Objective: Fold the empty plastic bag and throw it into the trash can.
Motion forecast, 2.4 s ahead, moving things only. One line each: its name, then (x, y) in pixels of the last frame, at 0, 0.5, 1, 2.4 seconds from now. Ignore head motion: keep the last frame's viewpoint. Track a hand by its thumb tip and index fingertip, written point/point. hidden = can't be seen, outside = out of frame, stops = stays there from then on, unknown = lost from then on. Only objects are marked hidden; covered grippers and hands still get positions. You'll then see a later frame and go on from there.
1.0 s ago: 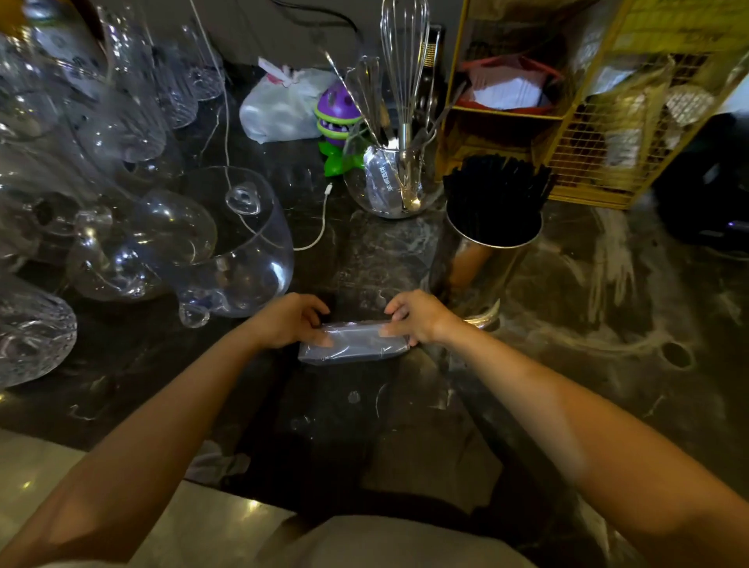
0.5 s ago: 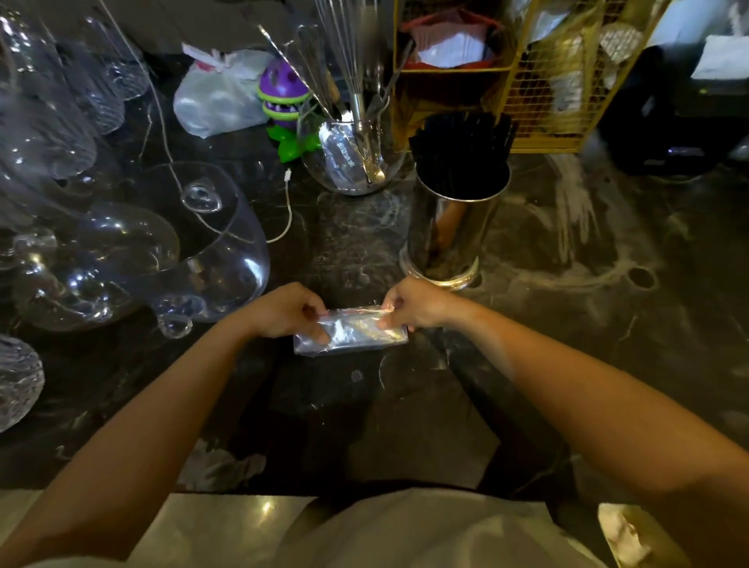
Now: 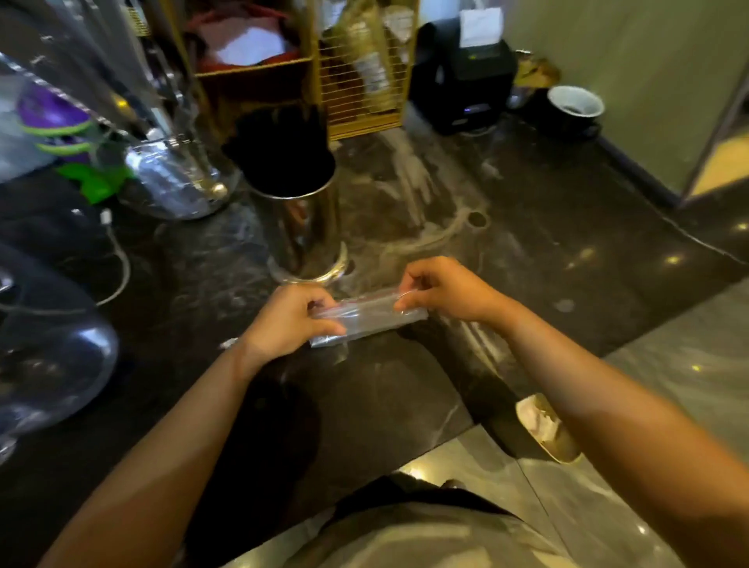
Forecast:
folded clear plastic bag: (367, 316) (656, 368) (711, 409) (540, 428)
left hand: (343, 333)/(336, 323) (620, 376)/(609, 356) (678, 399)/(675, 380) (532, 414)/(538, 394)
right hand: (393, 310)/(402, 303) (698, 376)/(708, 379) outside/(748, 413) (514, 421)/(513, 426)

